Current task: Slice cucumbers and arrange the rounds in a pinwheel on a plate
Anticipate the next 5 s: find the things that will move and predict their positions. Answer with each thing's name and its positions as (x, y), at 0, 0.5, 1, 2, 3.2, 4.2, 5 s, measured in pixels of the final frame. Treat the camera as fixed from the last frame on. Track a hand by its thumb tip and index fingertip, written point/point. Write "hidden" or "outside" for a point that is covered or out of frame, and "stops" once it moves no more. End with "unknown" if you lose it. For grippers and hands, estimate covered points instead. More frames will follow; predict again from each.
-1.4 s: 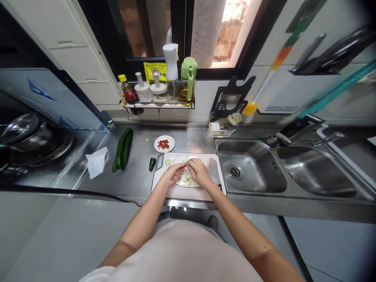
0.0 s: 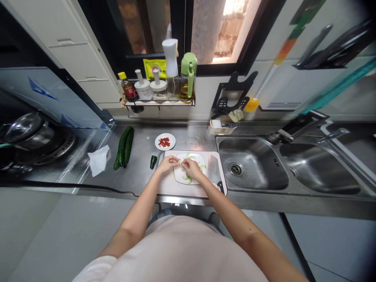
left hand: (182, 165)/(178, 160) (180, 166)/(176, 162) (177, 165)/(177, 161) (177, 165)/(179, 162) (178, 163)/(179, 161) (178, 163)/(179, 161) (168, 160)/(167, 158)

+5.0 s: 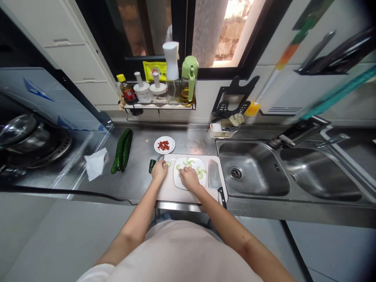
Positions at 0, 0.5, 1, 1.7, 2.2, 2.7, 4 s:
thin cucumber slice: (169, 164) (169, 164) (174, 164) (182, 166) (181, 168) stops
right hand: (181, 173)/(180, 172) (185, 174)/(184, 173) (185, 166)/(183, 164) (186, 165)/(185, 166) (183, 167)/(184, 167) stops

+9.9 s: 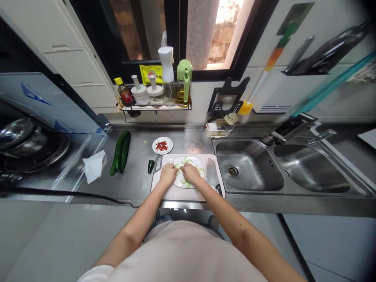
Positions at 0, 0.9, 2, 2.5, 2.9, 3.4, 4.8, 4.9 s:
left hand: (176, 171)/(178, 171) (175, 170)/(178, 170) (160, 148)/(161, 148) (162, 148)/(162, 148) (162, 148)/(163, 148) (161, 149)/(162, 149) (173, 145)/(173, 144) (176, 145)/(176, 144)
right hand: (184, 170)/(181, 171) (184, 169)/(181, 170) (195, 172)/(191, 172) (195, 174)/(191, 174) (195, 175)/(192, 175) (196, 176)/(193, 176) (191, 165)/(188, 165) (190, 160)/(187, 160)

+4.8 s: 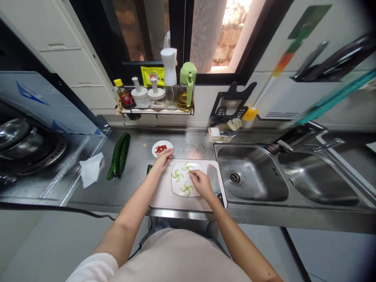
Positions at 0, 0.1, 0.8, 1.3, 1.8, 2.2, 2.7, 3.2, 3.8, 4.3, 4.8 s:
small red chili piece: (172, 150) (176, 151) (187, 156) (184, 162) (185, 166) (186, 166) (187, 165) hidden hidden (187, 167) (187, 167)
left hand: (173, 151)/(173, 149) (177, 151)/(176, 150) (187, 157)/(187, 156) (183, 164)/(184, 163) (184, 164)/(185, 164) (186, 165)/(186, 165) (185, 165)/(186, 165) (185, 165)/(185, 166) (185, 166)/(185, 165) (178, 165)/(179, 165) (164, 161)/(164, 161)
right hand: (192, 174)/(188, 173) (190, 168)/(187, 168) (189, 157)/(187, 158) (193, 165)/(191, 167) (190, 166)/(189, 168) (189, 166)/(189, 168) (189, 166)/(190, 167) (191, 165)/(190, 167) (190, 166)/(189, 167) (197, 168)/(196, 170) (196, 178)/(196, 181)

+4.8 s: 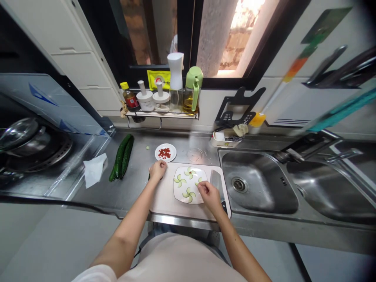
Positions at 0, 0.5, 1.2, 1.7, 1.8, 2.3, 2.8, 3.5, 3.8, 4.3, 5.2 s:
small red chili piece: hidden hidden hidden (168, 153) (172, 155) (187, 163) (194, 167) (197, 178) (198, 179) (200, 182) (201, 182)
left hand: (166, 165)/(166, 165) (163, 154)/(164, 155) (164, 155)/(164, 156) (171, 154)/(169, 154) (174, 154)/(172, 154) (189, 163)/(185, 161) (195, 170)/(192, 167) (196, 179)/(196, 177) (198, 181)/(198, 180) stops
right hand: (199, 185)/(198, 187) (200, 187)/(199, 188) (201, 186)/(200, 188) (201, 184)/(200, 187) (200, 182)/(200, 184) (197, 167)/(196, 168) (197, 170)/(196, 171) (204, 180)/(204, 182) stops

